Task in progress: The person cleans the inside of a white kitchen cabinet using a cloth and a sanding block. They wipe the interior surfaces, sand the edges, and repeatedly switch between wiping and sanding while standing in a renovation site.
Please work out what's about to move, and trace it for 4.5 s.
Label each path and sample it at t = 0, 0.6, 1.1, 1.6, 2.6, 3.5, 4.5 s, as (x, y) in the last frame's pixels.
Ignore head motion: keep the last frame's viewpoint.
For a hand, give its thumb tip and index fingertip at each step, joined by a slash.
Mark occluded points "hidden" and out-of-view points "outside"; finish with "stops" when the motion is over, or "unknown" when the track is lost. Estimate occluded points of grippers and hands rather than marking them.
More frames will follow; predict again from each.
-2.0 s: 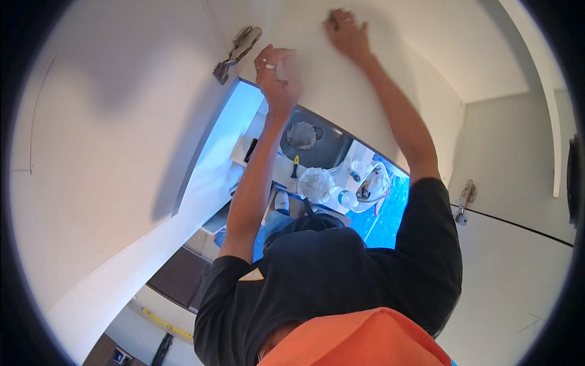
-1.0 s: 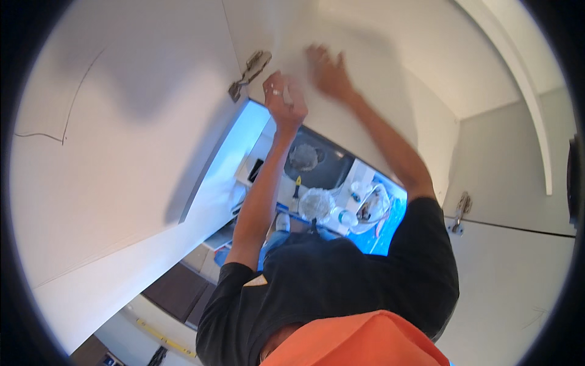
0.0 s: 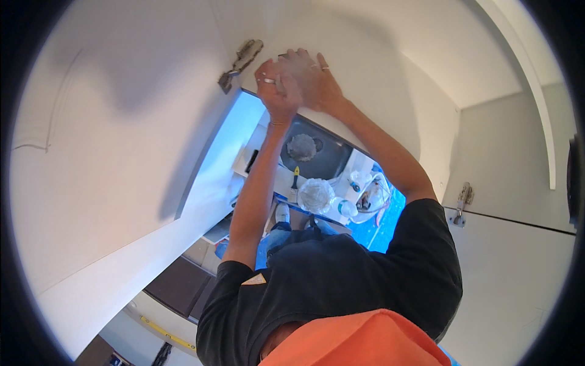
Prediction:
black sanding block: (289, 62) (348, 65) (359, 48) (371, 51) (394, 67) (414, 138) (384, 121)
right hand: (300, 56)/(302, 40) (338, 61)/(346, 45) (344, 56)/(353, 43) (352, 59)/(362, 45) (382, 71)/(392, 61) (399, 138)/(414, 123) (381, 114)/(397, 96)

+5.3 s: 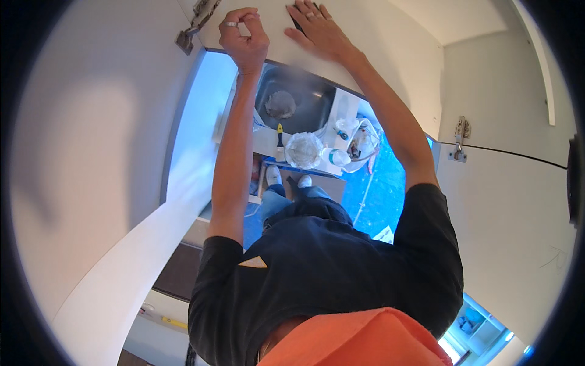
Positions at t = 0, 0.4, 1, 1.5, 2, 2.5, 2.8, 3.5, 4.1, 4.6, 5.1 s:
black sanding block: (302, 17) (323, 27) (276, 40) (327, 66) (359, 29) outside outside outside outside outside (359, 23)
left hand: (251, 18)/(256, 12) (252, 18)/(258, 13) (246, 18)/(254, 14) (241, 12)/(251, 14) (238, 21)/(248, 15) (239, 22)/(252, 16) (243, 24)/(254, 18) (245, 22)/(256, 17) (256, 28)/(258, 19) (243, 20)/(254, 19) (242, 20)/(254, 18)
right hand: (308, 49)/(311, 21) (314, 46)/(317, 21) (288, 70)/(280, 41) (312, 86)/(299, 55) (339, 38)/(337, 14) (302, 12)/outside (316, 11)/outside outside (254, 5)/outside outside (342, 13)/(357, 1)

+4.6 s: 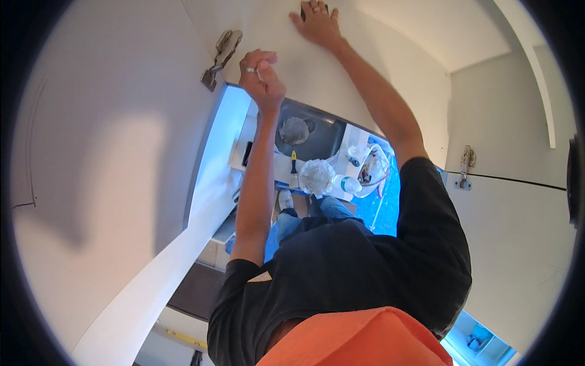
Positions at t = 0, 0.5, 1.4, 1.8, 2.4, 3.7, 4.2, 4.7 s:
black sanding block: (313, 12) (370, 55) (375, 39) (363, 36) (367, 34) (399, 109) (420, 109) (408, 154)
right hand: (292, 30)/(304, 11) (354, 46)/(368, 33) (362, 43)/(380, 36) (357, 41)/(373, 34) (333, 30)/(353, 21) (391, 101)/(409, 87) (405, 106)/(422, 93) (394, 157)/(407, 132)

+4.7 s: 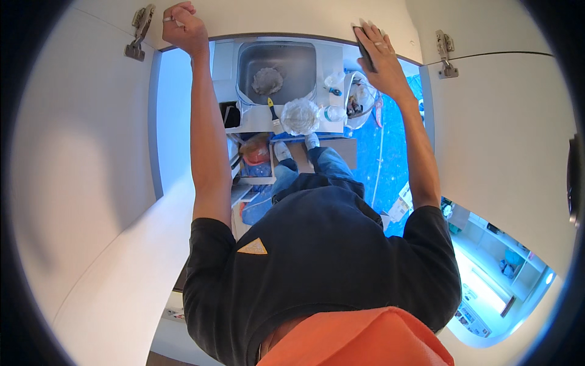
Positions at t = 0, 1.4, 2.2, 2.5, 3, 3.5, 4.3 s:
black sanding block: (367, 48) hidden (258, 115) stops
round white cloth: (301, 116) (299, 118) (317, 105) (417, 29) outside (385, 2) outside
left hand: (178, 11)/(190, 8) (257, 125)/(252, 119) (294, 109)/(294, 100) (285, 78)/(280, 65) (198, 2)/outside (176, 11)/(177, 6) (174, 16)/(179, 11)
right hand: (358, 61)/(361, 30) (296, 122)/(301, 107) (318, 110)/(318, 93) (400, 51)/(409, 29) outside (363, 2)/outside outside

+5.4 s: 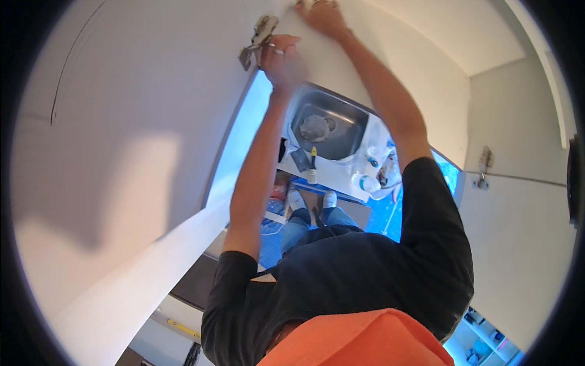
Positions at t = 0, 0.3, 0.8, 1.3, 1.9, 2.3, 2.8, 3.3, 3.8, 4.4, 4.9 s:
round white cloth: (311, 5) (331, 89) (311, 61) (355, 148) (357, 163) (439, 150) (384, 96) (443, 154) (408, 117) (379, 144) (320, 161)
left hand: (292, 46)/(298, 41) (293, 124)/(293, 113) (319, 162)/(319, 153) (338, 152)/(344, 143) (370, 178)/(372, 159) (328, 103)/(326, 81) (328, 38)/(323, 28) (321, 38)/(318, 31) (317, 39)/(313, 32) (313, 39)/(315, 34) (311, 173)/(304, 163)
right hand: (296, 21)/(306, 9) (343, 89)/(346, 72) (332, 77)/(339, 67) (379, 138)/(370, 130) (381, 155)/(361, 148) (465, 162)/(453, 139) (382, 96)/(392, 81) (438, 130)/(454, 128) (398, 99)/(411, 91) (382, 136)/(387, 123) (344, 149)/(331, 146)

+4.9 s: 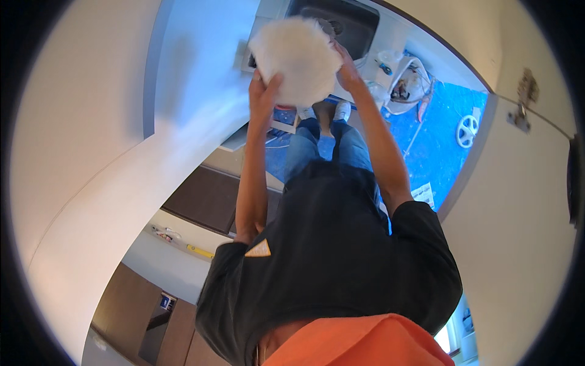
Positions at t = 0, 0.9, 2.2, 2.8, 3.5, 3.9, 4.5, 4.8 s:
black sanding block: (297, 65) (298, 64) (484, 27) (479, 44) (476, 43) (469, 62) (470, 51) (488, 18)
round white cloth: (295, 60) (282, 125) outside stops
left hand: (281, 75)/(276, 64) (275, 132)/(270, 130) outside outside outside outside stops
right hand: (325, 45)/(313, 44) (304, 71)/(309, 69) (456, 10)/(484, 17) (452, 14)/(481, 27) (450, 13)/(477, 23) (442, 49)/(471, 53) (437, 25)/(465, 25) outside

